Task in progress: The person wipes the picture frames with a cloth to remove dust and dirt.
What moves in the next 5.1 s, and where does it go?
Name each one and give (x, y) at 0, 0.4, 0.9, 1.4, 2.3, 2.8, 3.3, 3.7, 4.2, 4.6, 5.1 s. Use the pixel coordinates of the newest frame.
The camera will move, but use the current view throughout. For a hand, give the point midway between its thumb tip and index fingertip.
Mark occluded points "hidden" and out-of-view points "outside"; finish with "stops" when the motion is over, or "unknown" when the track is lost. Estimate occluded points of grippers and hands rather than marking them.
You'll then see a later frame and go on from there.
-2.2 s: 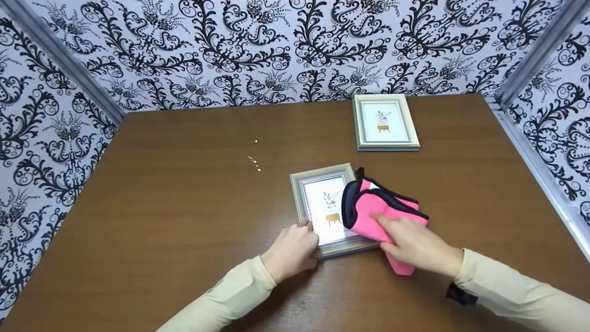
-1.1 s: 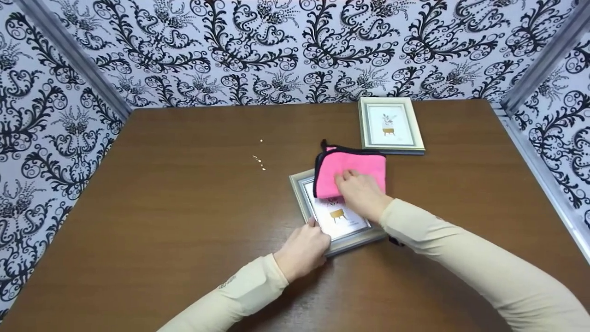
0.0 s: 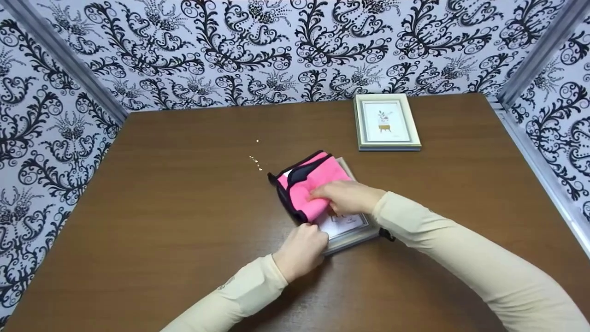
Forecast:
pink cloth with black trim: (311, 185) (336, 175) (338, 180) (317, 188) (352, 190) (321, 190) (319, 193) (334, 205) (355, 199) (351, 200) (345, 201)
left hand: (320, 252) (321, 253) (320, 253) (320, 254) (321, 253) (319, 254) (299, 224) (287, 197) (288, 183) (293, 181) (294, 178)
right hand: (321, 202) (338, 197) (334, 205) (322, 208) (348, 214) (324, 212) (323, 217) (339, 224) (353, 218) (349, 217) (343, 224)

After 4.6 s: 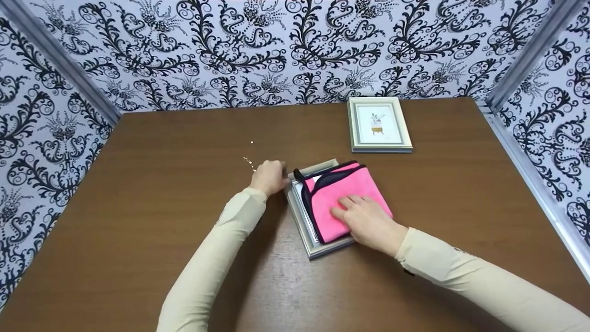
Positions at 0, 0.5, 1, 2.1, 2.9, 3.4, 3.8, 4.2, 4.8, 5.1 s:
pink cloth with black trim: (345, 200) (339, 201) (318, 223) (347, 220) (343, 255) (380, 237) (372, 240) (325, 260) (369, 239) (379, 215)
right hand: (342, 217) (336, 224) (326, 243) (344, 240) (356, 270) (387, 250) (370, 256) (333, 277) (378, 251) (388, 233)

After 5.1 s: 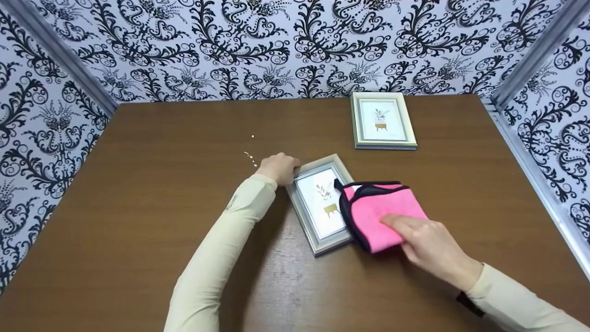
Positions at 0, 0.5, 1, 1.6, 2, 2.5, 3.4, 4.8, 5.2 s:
pink cloth with black trim: (383, 214) (332, 238) (319, 216) (317, 212) (328, 244) (314, 235) (319, 243) (319, 241) (309, 219)
right hand: (392, 232) (336, 261) (316, 234) (317, 233) (324, 267) (303, 258) (311, 270) (319, 259) (306, 240)

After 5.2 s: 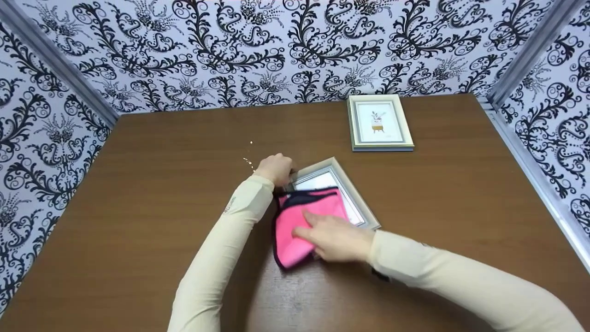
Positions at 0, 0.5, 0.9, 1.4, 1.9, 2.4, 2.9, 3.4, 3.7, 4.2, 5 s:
pink cloth with black trim: (308, 223) (306, 223) (317, 237) (325, 215) (315, 192) (306, 203) (297, 184) (304, 201) (303, 203) (289, 182) (293, 190)
left hand: (291, 180) (290, 180) (291, 181) (274, 196) (305, 253) (323, 253) (323, 251) (322, 256) stops
right hand: (306, 244) (306, 243) (321, 255) (327, 232) (318, 204) (305, 222) (293, 197) (304, 219) (300, 217) (286, 198) (291, 208)

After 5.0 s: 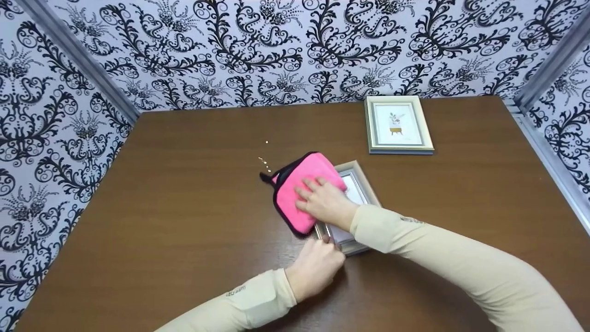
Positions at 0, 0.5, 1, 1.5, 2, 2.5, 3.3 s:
pink cloth with black trim: (307, 191) (304, 177) (307, 189) (314, 206) (309, 196) (311, 199) (363, 179)
gray picture frame with plant print: (346, 207) (345, 208) (345, 208) (346, 209) (345, 208) (343, 208) (336, 200)
left hand: (335, 261) (334, 260) (334, 261) (336, 265) (336, 261) (334, 259) (310, 244)
right hand: (305, 209) (299, 189) (304, 206) (315, 227) (311, 211) (314, 213) (382, 169)

